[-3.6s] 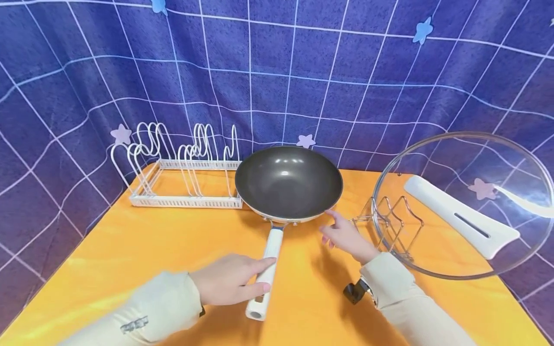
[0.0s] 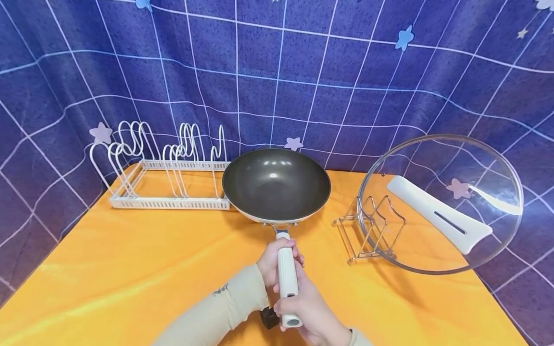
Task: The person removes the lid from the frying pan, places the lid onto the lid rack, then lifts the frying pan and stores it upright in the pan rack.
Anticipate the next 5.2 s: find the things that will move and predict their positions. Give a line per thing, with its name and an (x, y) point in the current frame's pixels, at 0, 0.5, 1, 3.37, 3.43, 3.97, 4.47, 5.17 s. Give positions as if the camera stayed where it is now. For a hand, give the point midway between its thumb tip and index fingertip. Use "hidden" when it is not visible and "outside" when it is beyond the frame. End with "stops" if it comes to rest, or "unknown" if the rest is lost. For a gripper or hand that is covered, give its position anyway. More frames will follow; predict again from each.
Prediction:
white frying pan with black interior: (277, 188) (279, 186) (276, 163) (266, 127) (265, 124) (255, 119) (254, 114) (256, 119)
right hand: (271, 281) (277, 282) (284, 279) (274, 276) (274, 275) (272, 276) (270, 272) (264, 273)

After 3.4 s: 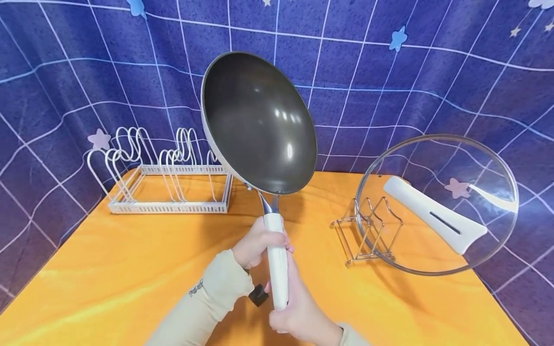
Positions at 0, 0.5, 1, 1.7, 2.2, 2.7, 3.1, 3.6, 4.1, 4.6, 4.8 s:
white frying pan with black interior: (259, 127) (248, 123) (247, 117) (249, 123) (241, 109) (230, 102) (224, 101) (221, 95) (214, 90) (201, 86) (198, 86)
left hand: (281, 238) (277, 235) (275, 236) (271, 236) (265, 228) (259, 224) (256, 224) (253, 220) (246, 216) (235, 215) (232, 218)
right hand: (269, 278) (267, 279) (265, 275) (259, 277) (254, 268) (250, 263) (248, 265) (242, 262) (236, 261) (227, 264) (225, 267)

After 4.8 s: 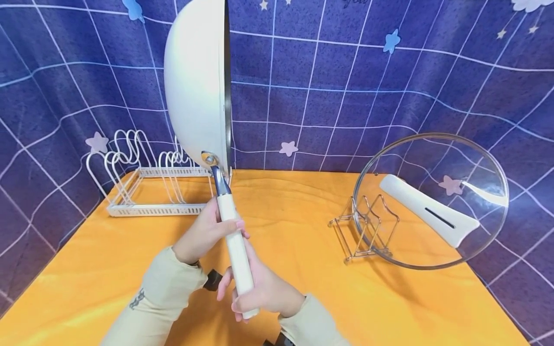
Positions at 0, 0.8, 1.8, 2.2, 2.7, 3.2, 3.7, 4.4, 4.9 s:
white frying pan with black interior: (198, 88) (191, 91) (188, 93) (178, 102) (185, 105) (196, 109) (200, 113) (202, 122) (200, 126)
left hand: (233, 217) (221, 216) (216, 211) (211, 209) (210, 209) (214, 210) (217, 212) (218, 215) (217, 219)
right hand: (227, 265) (210, 266) (205, 259) (201, 257) (199, 257) (203, 257) (203, 260) (204, 268) (203, 269)

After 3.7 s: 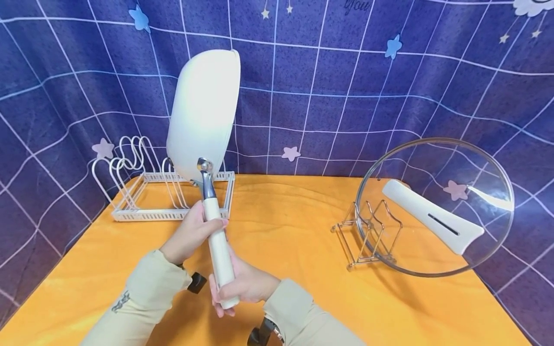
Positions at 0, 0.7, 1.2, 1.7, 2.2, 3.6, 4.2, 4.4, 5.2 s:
white frying pan with black interior: (203, 119) (204, 128) (202, 132) (197, 136) (201, 144) (204, 153) stops
left hand: (218, 216) (219, 220) (219, 224) (219, 227) (219, 233) (220, 233) (222, 241) stops
right hand: (205, 265) (205, 273) (205, 274) (206, 274) (208, 278) (209, 283) (209, 287) stops

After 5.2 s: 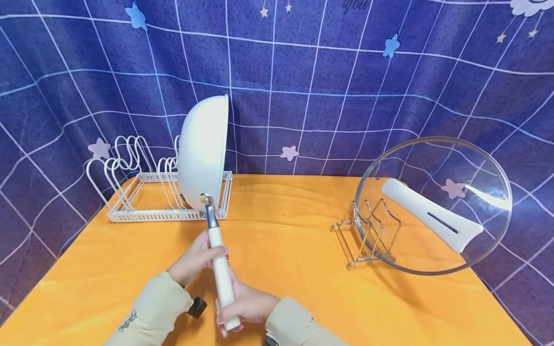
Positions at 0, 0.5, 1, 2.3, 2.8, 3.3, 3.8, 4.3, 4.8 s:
left hand: (219, 244) (220, 242) (219, 240) (218, 236) (214, 235) stops
right hand: (209, 291) (208, 289) (207, 286) (207, 279) (204, 278) (205, 280) (202, 284) (202, 293) (204, 294)

